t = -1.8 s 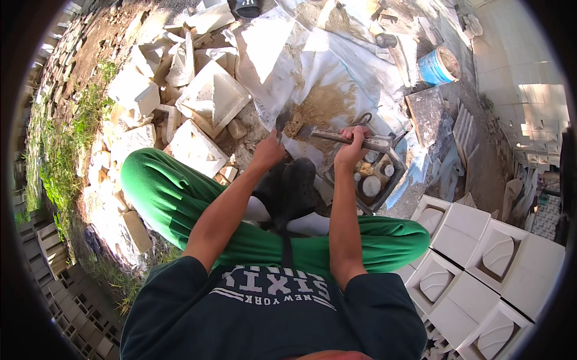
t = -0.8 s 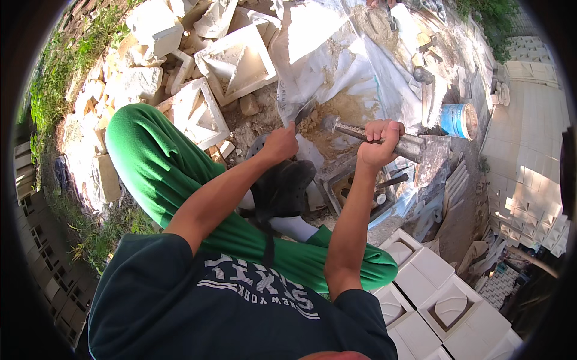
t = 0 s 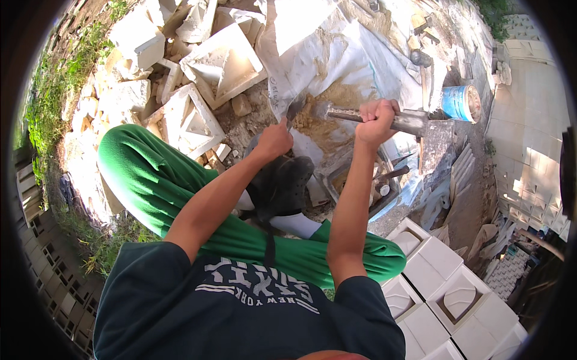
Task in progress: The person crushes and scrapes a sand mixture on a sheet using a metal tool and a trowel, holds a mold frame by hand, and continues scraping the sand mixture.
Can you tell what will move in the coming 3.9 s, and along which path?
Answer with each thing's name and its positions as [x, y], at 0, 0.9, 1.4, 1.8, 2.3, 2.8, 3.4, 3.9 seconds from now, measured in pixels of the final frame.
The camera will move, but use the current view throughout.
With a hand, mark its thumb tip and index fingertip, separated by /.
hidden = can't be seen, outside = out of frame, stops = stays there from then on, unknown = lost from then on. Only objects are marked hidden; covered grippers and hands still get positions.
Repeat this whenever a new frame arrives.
heavy metal tamping tool: [371, 118] [372, 114] [354, 107] [353, 115] [349, 119] [377, 118] [366, 122] [353, 117]
right hand: [384, 100]/[385, 114] [382, 94]/[380, 104] [363, 89]/[358, 99] [364, 103]/[359, 109] [352, 107]/[351, 120] [391, 92]/[382, 110] [362, 101]/[356, 114] [352, 99]/[348, 116]

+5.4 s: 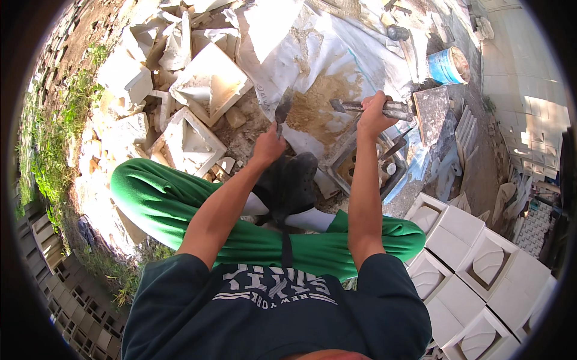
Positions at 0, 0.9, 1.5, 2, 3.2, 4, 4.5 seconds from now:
heavy metal tamping tool: [371, 108] [347, 106] [342, 101] [354, 113] [333, 118] [340, 115] [335, 119]
right hand: [381, 91]/[379, 104] [349, 92]/[344, 104] [344, 83]/[341, 97] [346, 94]/[346, 112] [330, 108]/[327, 120] [336, 99]/[333, 110] [334, 101]/[332, 118]

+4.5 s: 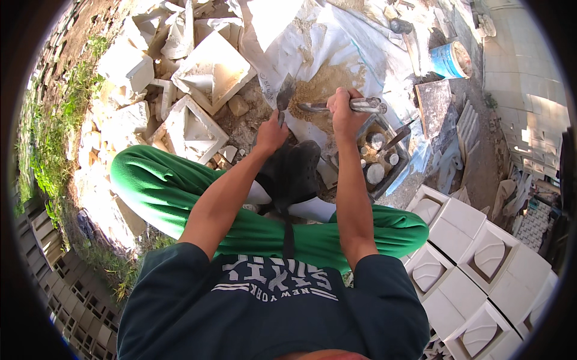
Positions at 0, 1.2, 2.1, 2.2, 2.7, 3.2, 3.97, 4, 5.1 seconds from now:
heavy metal tamping tool: [342, 106] [344, 105] [356, 108] [337, 109] [349, 96] [339, 93] [362, 116] [361, 114] [351, 102]
right hand: [340, 89]/[339, 105] [346, 88]/[344, 104] [349, 90]/[347, 106] [335, 91]/[335, 106] [354, 78]/[351, 92] [348, 76]/[342, 90] [379, 99]/[374, 114] [376, 96]/[371, 112] [369, 83]/[364, 94]

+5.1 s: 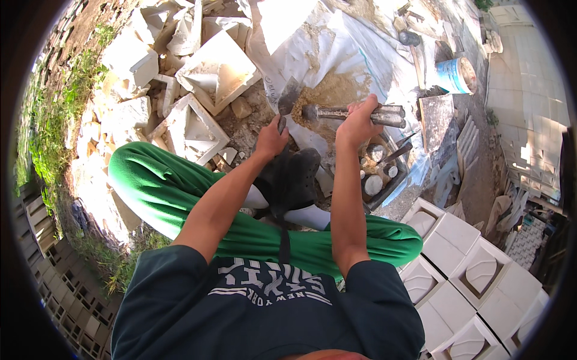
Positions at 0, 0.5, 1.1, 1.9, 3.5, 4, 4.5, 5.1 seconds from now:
heavy metal tamping tool: [354, 114] [349, 114] [341, 118] [357, 121] [357, 117] [365, 124] [367, 113] [377, 114]
right hand: [374, 97]/[368, 107] [351, 94]/[348, 111] [342, 101]/[338, 116] [352, 104]/[349, 121] [350, 99]/[344, 113] [366, 102]/[363, 122] [365, 91]/[359, 109] [377, 91]/[369, 106]

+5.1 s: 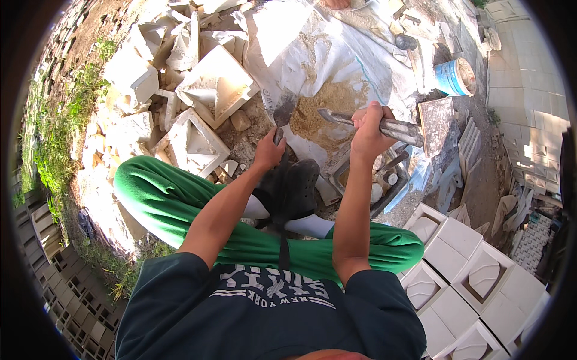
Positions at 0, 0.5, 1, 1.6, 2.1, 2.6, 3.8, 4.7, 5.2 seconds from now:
heavy metal tamping tool: [371, 124] [372, 115] [353, 119] [350, 126] [345, 126] [343, 132] [341, 119] [332, 123] [365, 128]
right hand: [370, 101]/[362, 117] [379, 97]/[377, 113] [362, 103]/[358, 121] [353, 103]/[350, 121] [346, 108]/[341, 125] [345, 113]/[341, 130] [344, 98]/[334, 111] [327, 105]/[325, 120] [358, 105]/[357, 121]

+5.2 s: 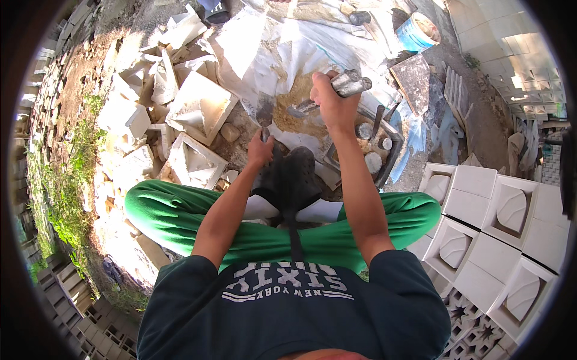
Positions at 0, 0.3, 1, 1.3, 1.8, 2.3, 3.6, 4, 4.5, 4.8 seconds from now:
heavy metal tamping tool: [330, 93] [308, 90] [321, 79] [310, 88] [318, 95] [336, 93] [321, 101] [335, 95] [333, 94] [313, 101]
right hand: [317, 75]/[320, 89] [295, 77]/[299, 87] [311, 58]/[311, 70] [304, 73]/[305, 83] [317, 79]/[320, 93] [342, 75]/[341, 90] [329, 81]/[333, 96] [328, 76]/[330, 91] [324, 73]/[325, 89] [305, 84]/[308, 96]

